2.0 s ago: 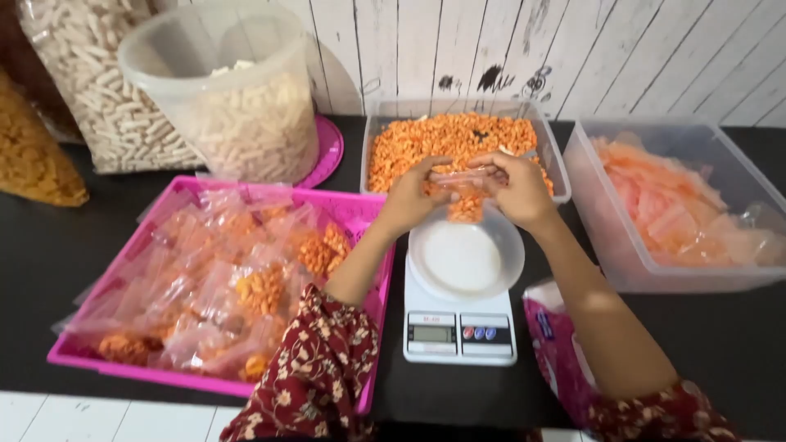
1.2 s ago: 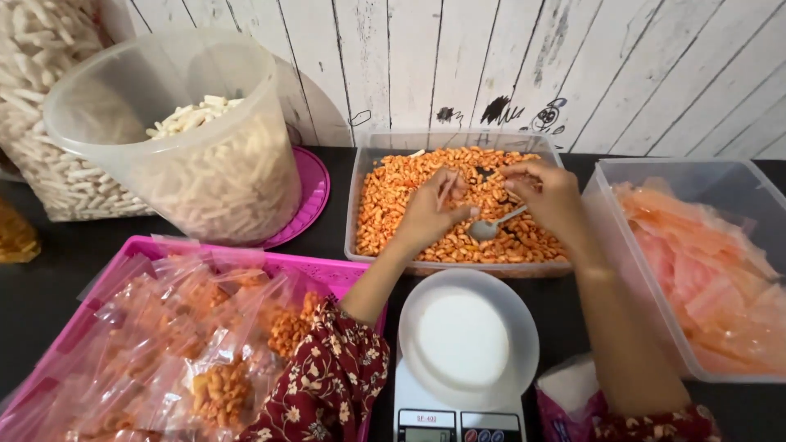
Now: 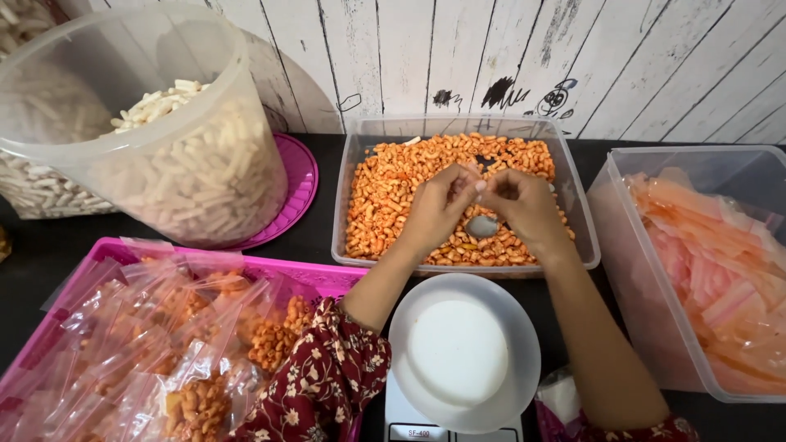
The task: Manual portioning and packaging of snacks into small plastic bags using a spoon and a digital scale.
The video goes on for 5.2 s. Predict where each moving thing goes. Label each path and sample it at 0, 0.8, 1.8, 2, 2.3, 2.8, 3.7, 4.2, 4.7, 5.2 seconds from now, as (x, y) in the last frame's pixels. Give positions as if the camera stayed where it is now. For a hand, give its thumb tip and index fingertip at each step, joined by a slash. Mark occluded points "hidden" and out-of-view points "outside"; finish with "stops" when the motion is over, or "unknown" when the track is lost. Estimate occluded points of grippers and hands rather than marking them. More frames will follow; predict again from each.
small clear zip bag of orange snacks: (474, 190) (476, 197) (460, 186) (448, 179) (442, 177) (452, 188) (460, 186) (457, 196) (459, 187) (450, 176)
metal spoon: (491, 225) hidden (491, 220) (482, 206) (481, 201) (487, 180) (504, 180) (496, 200) (505, 183) (499, 198)
left hand: (486, 188)/(479, 188) (489, 222)/(484, 149) (463, 197)/(461, 166) (456, 191)/(451, 158) (449, 182)/(442, 154) (452, 193)/(455, 156) (472, 206)/(461, 144) (469, 216)/(466, 157) (458, 204)/(454, 152) (473, 203)/(445, 139)
right hand: (474, 198)/(483, 193) (486, 192)/(490, 193) (525, 207)/(522, 203) (518, 200)/(523, 201) (522, 201)/(524, 200) (527, 185)/(514, 178) (536, 188)/(534, 182) (530, 209)/(522, 199) (540, 199)/(534, 188) (527, 213)/(521, 206)

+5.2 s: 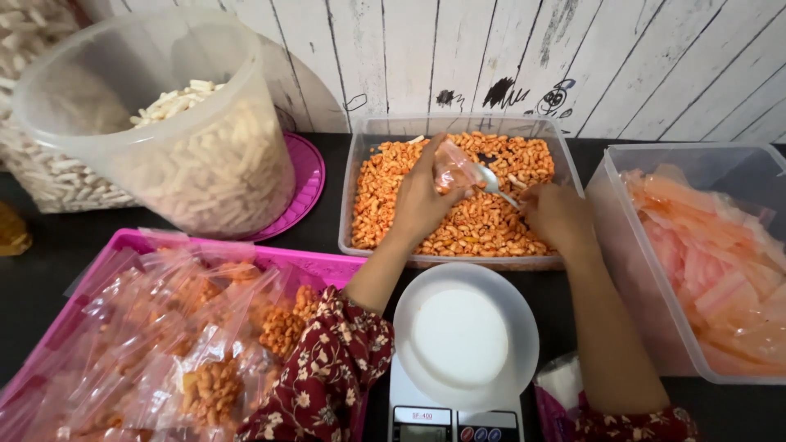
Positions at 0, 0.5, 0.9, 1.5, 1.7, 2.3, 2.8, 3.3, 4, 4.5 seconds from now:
small clear zip bag of orange snacks: (453, 169) (465, 186) (467, 236) (465, 254) (463, 256) (462, 256) (468, 249) (445, 268) (304, 401) (304, 400)
left hand: (476, 196)/(449, 134) (492, 233)/(467, 150) (475, 236)/(473, 219) (449, 261)/(453, 240) (456, 256)/(452, 219) (458, 253)/(464, 221) (455, 250)/(455, 215) (430, 272)/(431, 270) outside/(273, 408) outside/(245, 390)
right hand: (528, 207)/(522, 200) (481, 192)/(482, 181) (480, 248)/(479, 234) (483, 258)/(479, 233) (482, 254)/(477, 220) (476, 248)/(471, 232) (483, 248)/(469, 226) (464, 264)/(464, 254) (276, 433)/(269, 437) (263, 415)/(254, 420)

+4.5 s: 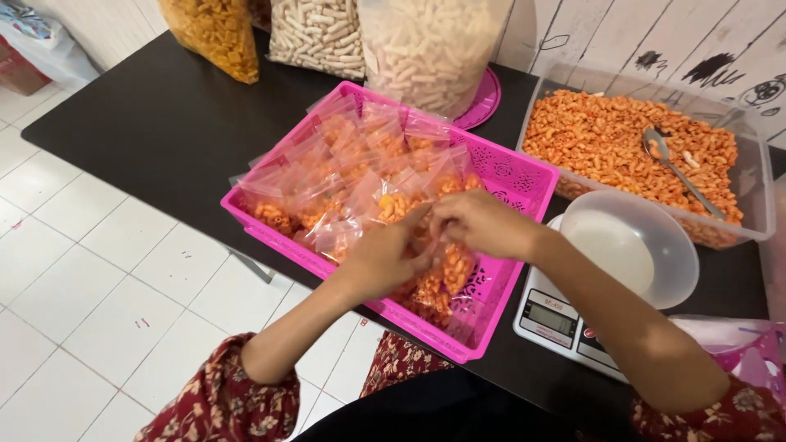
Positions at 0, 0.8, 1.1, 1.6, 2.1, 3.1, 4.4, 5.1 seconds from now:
small clear zip bag of orange snacks: (453, 255) (460, 257) (472, 270) (472, 270) hidden hidden hidden hidden
small clear zip bag: hidden hidden hidden hidden hidden hidden outside (677, 130)
left hand: (441, 264)/(438, 214) (439, 252)/(442, 215) (494, 204)/(491, 181) (601, 170)/(606, 141) outside outside outside (689, 146)/(691, 120)
right hand: (445, 238)/(436, 239) (466, 231)/(451, 218) (492, 234)/(482, 218) (615, 190)/(614, 181) outside outside outside (686, 122)/(693, 107)

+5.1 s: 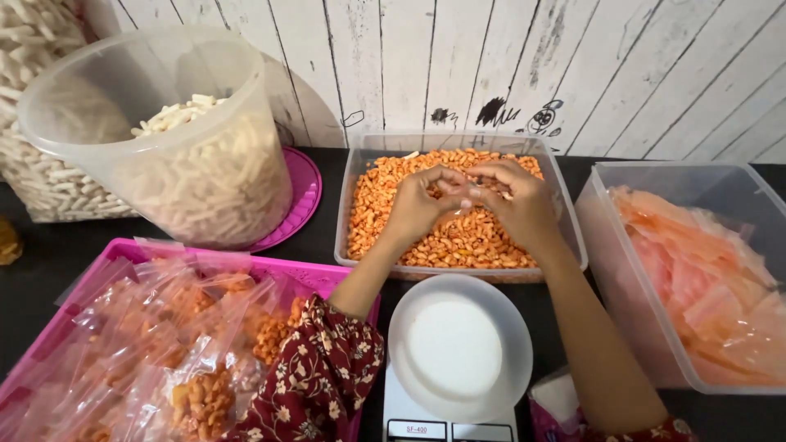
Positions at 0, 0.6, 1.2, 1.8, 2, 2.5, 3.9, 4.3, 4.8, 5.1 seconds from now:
small clear zip bag: (468, 199) (469, 207) (463, 209) (468, 194) (467, 183) (471, 191) (459, 206) (462, 209) (458, 198) (440, 177)
left hand: (483, 212)/(476, 185) (476, 211)/(473, 179) (480, 222)/(473, 186) (459, 201)/(456, 176) (484, 208)/(476, 195) (465, 211)/(460, 207) (473, 225)/(476, 185) (476, 239)/(477, 187) (480, 219)/(472, 174) (468, 195)/(441, 155)
right hand: (472, 189)/(472, 174) (476, 198)/(481, 185) (471, 205)/(470, 199) (490, 200)/(485, 198) (483, 186)/(484, 187) (479, 200)/(475, 197) (480, 205)/(465, 192) (478, 208)/(469, 200) (483, 195)/(475, 187) (521, 223)/(520, 224)

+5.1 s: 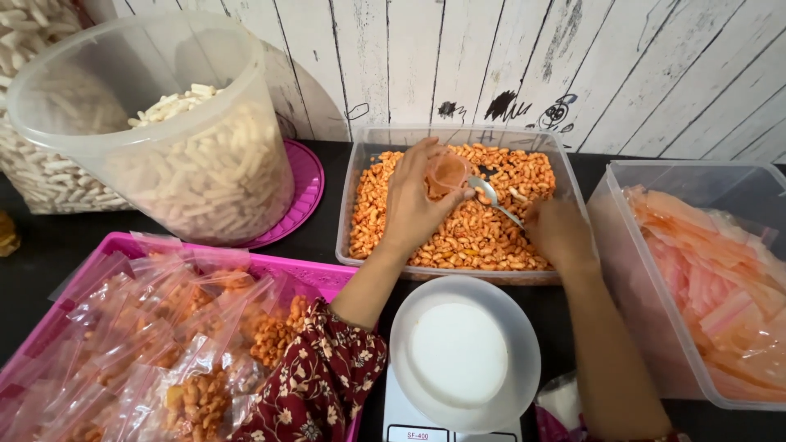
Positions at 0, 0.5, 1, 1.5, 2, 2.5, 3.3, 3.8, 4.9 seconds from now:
metal spoon: (500, 206) (504, 196) (501, 207) (526, 195) (523, 188) (515, 184) (528, 201) (511, 184) (512, 209)
small clear zip bag: (446, 173) (436, 170) (434, 169) (433, 173) (469, 201) (463, 202) (452, 196) (461, 202) (459, 204)
left hand: (474, 193)/(447, 151) (467, 183)/(435, 147) (456, 185)/(428, 153) (453, 187)/(427, 159) (483, 228)/(474, 191) (475, 215)/(466, 197) (469, 207)/(454, 192) (470, 207)/(461, 195) (468, 189)/(473, 176)
right hand: (528, 222)/(527, 223) (537, 207)/(531, 203) (519, 186)/(515, 189) (575, 169)/(575, 164) (560, 161)/(568, 155) (543, 163)/(547, 153) (574, 173)/(574, 171) (549, 154)/(553, 152) (541, 204)/(555, 199)

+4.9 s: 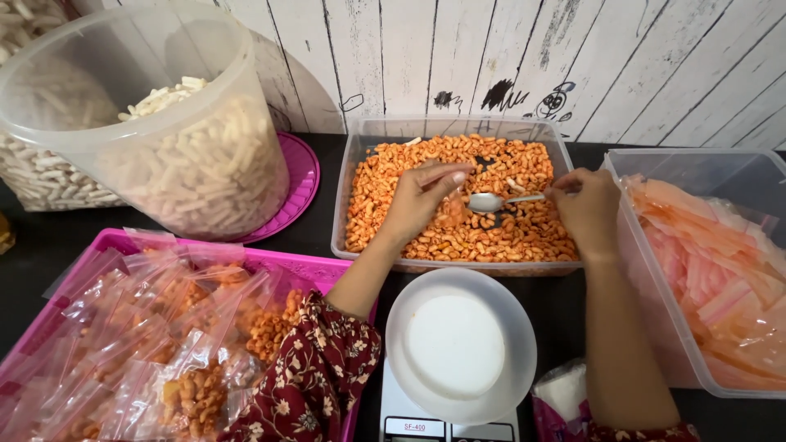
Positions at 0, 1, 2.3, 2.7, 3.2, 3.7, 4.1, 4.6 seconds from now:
metal spoon: (510, 200) hidden (462, 257) stops
small clear zip bag: (454, 196) (453, 272) (458, 283) (458, 279) (458, 285) (379, 327) (272, 363) (263, 344)
left hand: (464, 180)/(469, 167) (484, 261)/(481, 214) (455, 266)/(458, 232) (451, 261)/(455, 230) (463, 260)/(463, 245) (374, 308)/(360, 312) (256, 361)/(251, 312) (230, 367)/(226, 304)
right hand: (539, 195)/(552, 190) (481, 252)/(484, 233) (471, 268)/(471, 247) (472, 264)/(472, 246) (469, 263)/(470, 246) (407, 292)/(404, 282) (274, 336)/(266, 335) (246, 343)/(232, 324)

